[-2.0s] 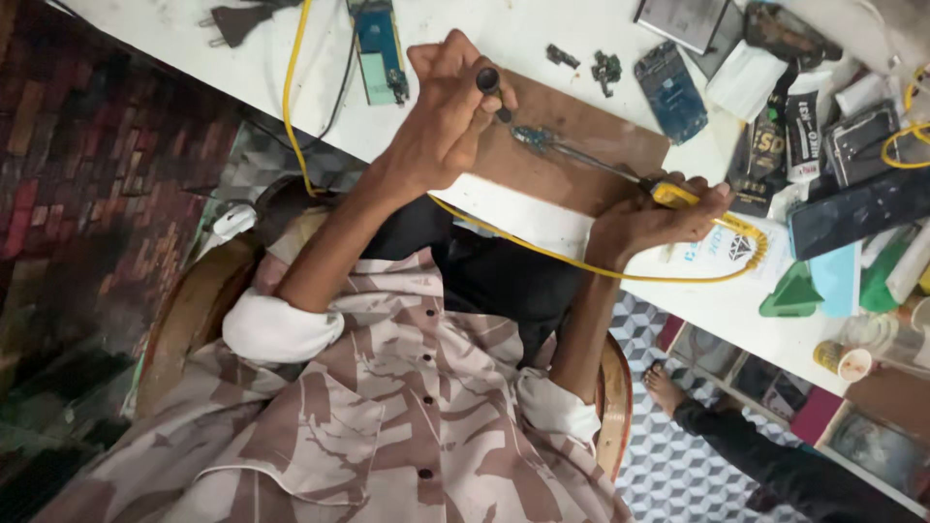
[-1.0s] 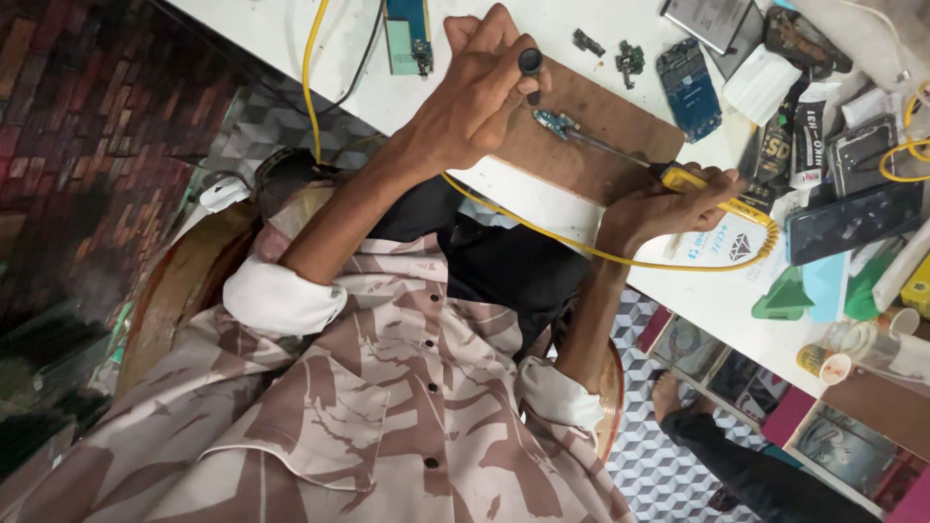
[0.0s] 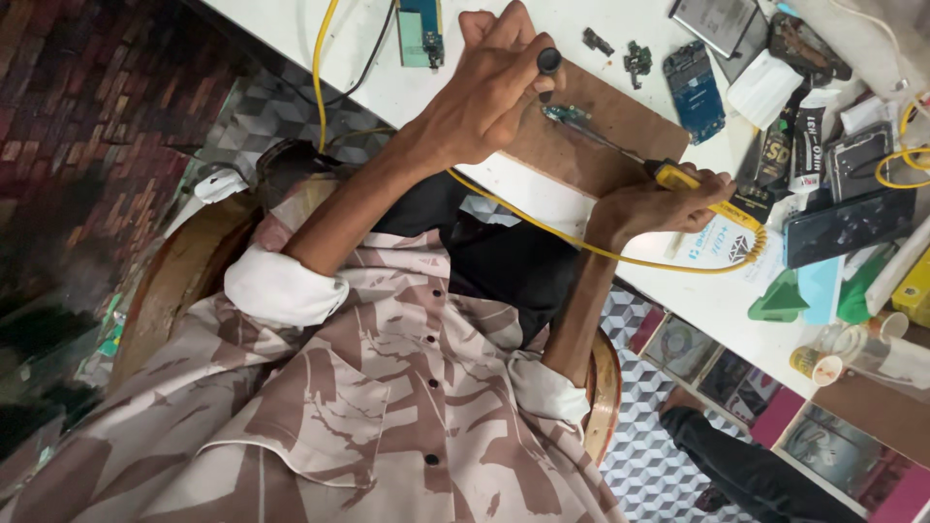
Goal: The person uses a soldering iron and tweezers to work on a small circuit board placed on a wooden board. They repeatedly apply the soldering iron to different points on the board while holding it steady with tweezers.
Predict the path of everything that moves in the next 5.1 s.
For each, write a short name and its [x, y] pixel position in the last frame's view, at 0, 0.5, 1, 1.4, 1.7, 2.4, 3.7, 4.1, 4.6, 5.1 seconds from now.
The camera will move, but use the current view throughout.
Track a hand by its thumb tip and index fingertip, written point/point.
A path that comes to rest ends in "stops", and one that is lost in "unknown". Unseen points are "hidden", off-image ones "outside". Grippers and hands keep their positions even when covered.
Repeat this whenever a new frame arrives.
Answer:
yellow soldering iron: [671, 176] [676, 176] [677, 169] [670, 161] [663, 153] [641, 153] [646, 143] [653, 149] [647, 147] [661, 131]
left hand: [542, 77]/[555, 39] [522, 92]/[546, 66] [523, 94]/[552, 63] [534, 90]/[556, 73] [535, 92]/[559, 81] [529, 115]/[567, 65] [534, 108]/[567, 71] [524, 108]/[565, 67] [538, 91]/[561, 66] [549, 82]/[546, 80]
right hand: [733, 183]/[693, 179] [729, 178]/[689, 182] [734, 172]/[691, 184] [741, 160]/[694, 182] [736, 136]/[686, 163] [675, 132]/[669, 160] [642, 112]/[646, 143] [651, 120]/[658, 140] [618, 123]/[640, 140] [680, 104]/[674, 133]

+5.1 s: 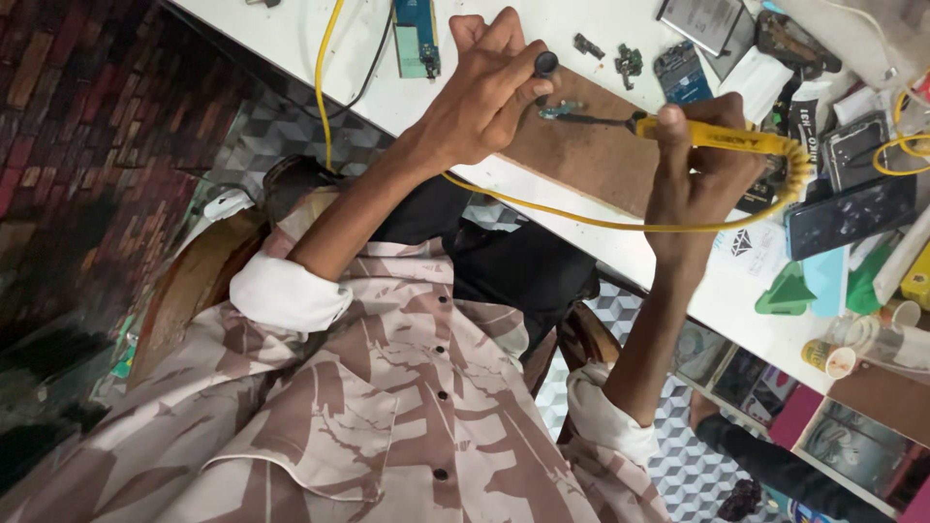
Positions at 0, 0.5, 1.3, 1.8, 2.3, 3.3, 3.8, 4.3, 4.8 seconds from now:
yellow soldering iron: [661, 129] [759, 48] [698, 7] [699, 4] [688, 7] outside [685, 1] [668, 1] [741, 38]
black and yellow precision screwdriver: [543, 80] [542, 75] [543, 82] [544, 84] [548, 87] [548, 88] [550, 94] stops
left hand: [549, 84]/[545, 82] [548, 85]/[550, 82] [550, 90]/[548, 90] [548, 94]/[549, 93] [547, 101]/[558, 90] [532, 103]/[553, 98] [542, 101]/[551, 103] [532, 114]/[549, 109] [535, 118]/[553, 108]
right hand: [680, 101]/[674, 131] [786, 53]/[775, 41] [704, 21]/outside [707, 13]/outside [699, 16]/[691, 5] [702, 12]/outside [695, 17]/outside [668, 23]/outside [760, 44]/[747, 24]

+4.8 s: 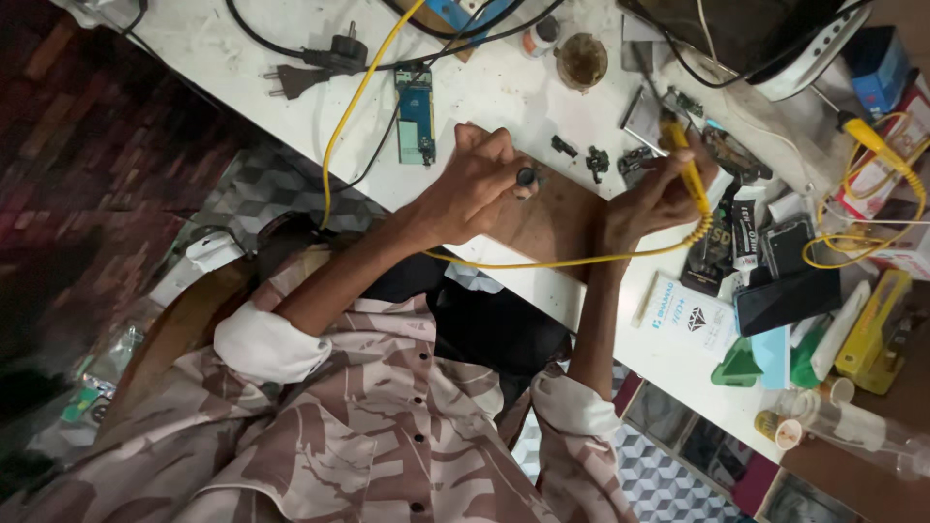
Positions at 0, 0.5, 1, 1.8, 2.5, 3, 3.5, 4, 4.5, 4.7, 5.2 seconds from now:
yellow soldering iron: [677, 142] [662, 123] [647, 117] [636, 108] [641, 103] [706, 235] [665, 258] [640, 249] [626, 245] [623, 250] [623, 256]
left hand: [509, 196]/[524, 189] [515, 203]/[526, 197] [521, 199]/[523, 200] [511, 207]/[524, 203] [513, 203]/[527, 200] [525, 193]/[534, 188] [530, 187]/[528, 185] [524, 183]/[535, 173] [530, 177]/[536, 169] [526, 173]/[546, 158] [536, 179]/[537, 169]
right hand: [690, 150]/[682, 131] [677, 132]/[674, 120] [659, 123]/[663, 109] [641, 113]/[651, 100] [643, 111]/[654, 97] [748, 267]/[705, 238] [703, 268]/[667, 263] [688, 257]/[658, 260] [675, 253]/[647, 255] [675, 251]/[644, 258] [664, 254]/[646, 256]

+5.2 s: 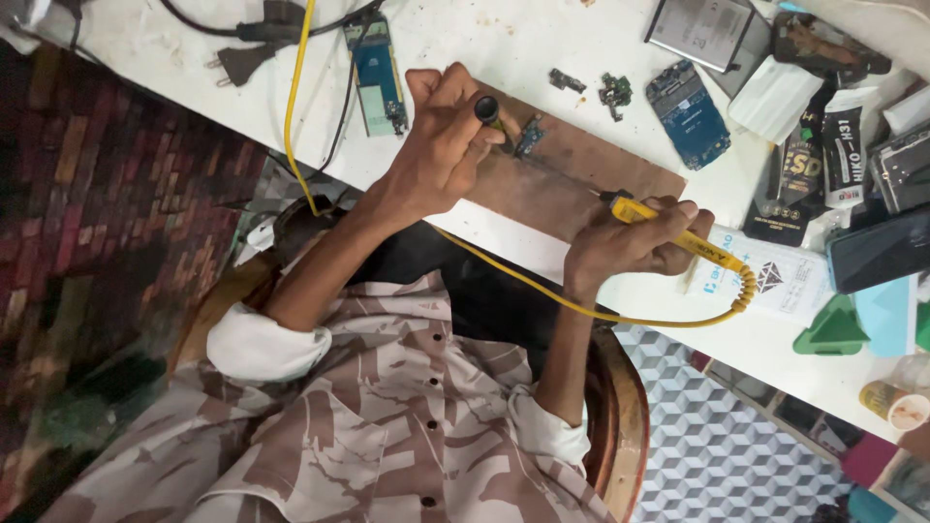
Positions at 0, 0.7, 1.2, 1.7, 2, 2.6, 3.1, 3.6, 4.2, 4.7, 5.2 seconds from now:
yellow soldering iron: [629, 211] [601, 198] [681, 183] [674, 21] [657, 13] [608, 20] [609, 24] [600, 20] [602, 20] [603, 17] [604, 12]
black and yellow precision screwdriver: [497, 125] [500, 120] [513, 126] stops
small blue circuit board: [529, 137] [529, 137] [547, 149] [516, 158] stops
left hand: [500, 128]/[498, 116] [493, 124]/[500, 84] [514, 139]/[516, 122] [500, 140]/[510, 106] [499, 139]/[511, 106] [490, 133]/[507, 118] [491, 140]/[510, 117] [489, 146]/[509, 121] [488, 142]/[507, 124] [498, 142]/[509, 113] [501, 143]/[508, 125]
right hand: [682, 205]/[663, 208] [660, 186]/[623, 210] [724, 208]/[703, 191] [670, 41]/[688, 13] [650, 27]/[663, 1] [608, 46]/[602, 24] [602, 43]/[608, 13] [599, 52]/[597, 20] [606, 56]/[605, 5] [609, 50]/[609, 1] [613, 51]/outside

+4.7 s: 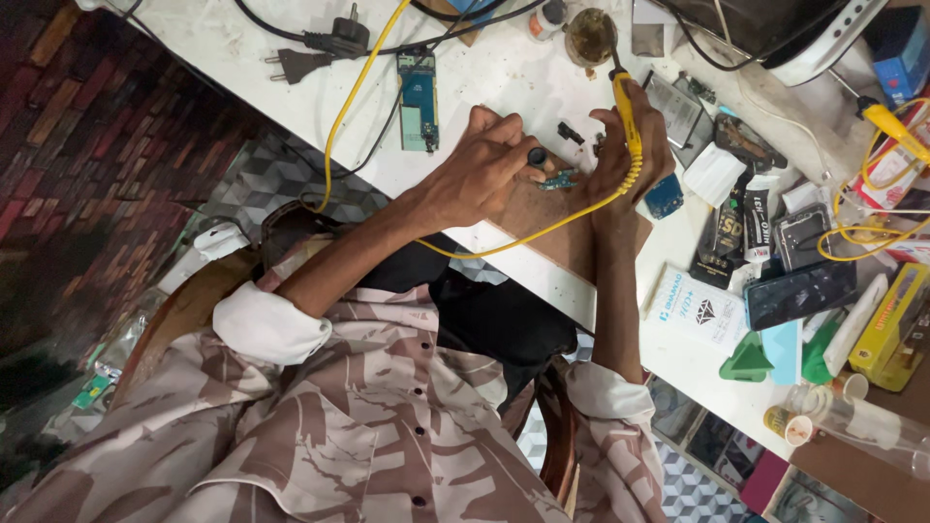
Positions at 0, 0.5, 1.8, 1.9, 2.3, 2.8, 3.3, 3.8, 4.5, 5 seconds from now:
yellow soldering iron: [622, 90] [623, 87] [693, 206] [679, 229] [659, 254] [662, 254] [667, 251] [656, 245] stops
black and yellow precision screwdriver: [538, 163] [541, 161] [522, 128] [513, 119] [523, 138] [546, 126] [541, 117] [506, 143] [528, 150] [495, 152]
small blue circuit board: [558, 180] [558, 180] [558, 180] [558, 180] [548, 188] [555, 187] [565, 187] [541, 211] [534, 201] [531, 191]
left hand: [523, 173]/[540, 150] [527, 173]/[538, 159] [521, 130]/[524, 134] [509, 111]/[519, 124] [518, 124]/[531, 121] [542, 122]/[546, 124] [533, 119]/[546, 127] [504, 141]/[517, 149] [521, 151]/[538, 152] [490, 154]/[507, 157]
right hand: [622, 114]/[629, 80] [625, 115]/[630, 79] [734, 224]/[691, 218] [723, 244]/[677, 236] [695, 265]/[654, 262] [695, 266]/[658, 262] [696, 264]/[660, 255] [689, 259]/[653, 254] [693, 255]/[653, 251] [693, 256]/[672, 243]

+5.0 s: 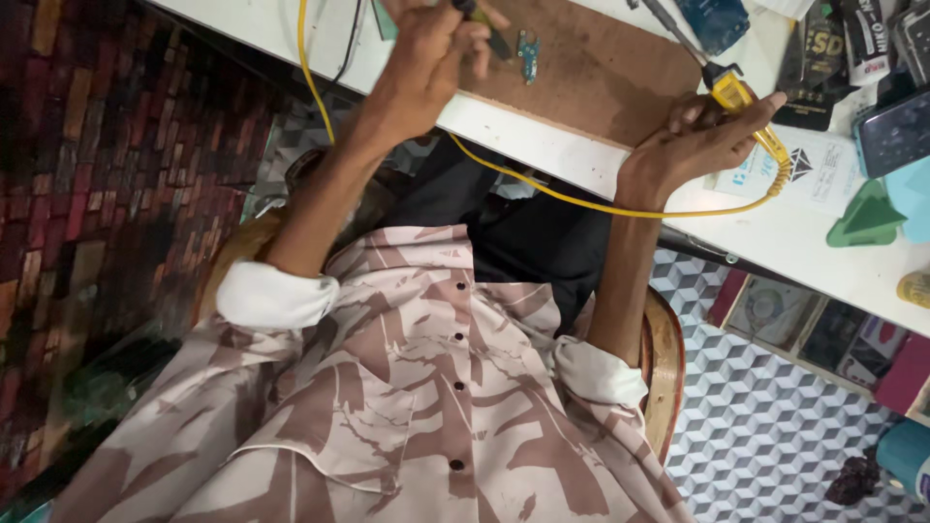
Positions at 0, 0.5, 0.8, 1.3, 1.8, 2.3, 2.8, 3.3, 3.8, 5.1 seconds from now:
yellow soldering iron: [732, 94] [740, 98] [740, 92] [739, 96] [736, 96] [734, 92] [721, 98] [702, 114] [699, 89] [699, 103]
black and yellow precision screwdriver: [482, 23] outside outside [515, 43] [485, 23] [484, 76] [505, 54] [488, 13] outside outside
small blue circuit board: [527, 57] [540, 56] [540, 51] [539, 59] [535, 59] [539, 69] [531, 75] [519, 62] [508, 78] [515, 78]
left hand: [477, 28]/[498, 26] outside [484, 3]/outside [500, 46]/[510, 7] [462, 27]/outside [482, 84]/[499, 67] [487, 67]/[516, 42] [476, 13]/[489, 12] outside outside
right hand: [779, 102]/[748, 94] [784, 111]/[727, 116] [788, 104]/[730, 113] [786, 105]/[725, 113] [784, 109]/[721, 120] [784, 104]/[722, 109] [772, 107]/[714, 114] [755, 106]/[717, 112] [765, 80]/[720, 85] [756, 87]/[723, 95]

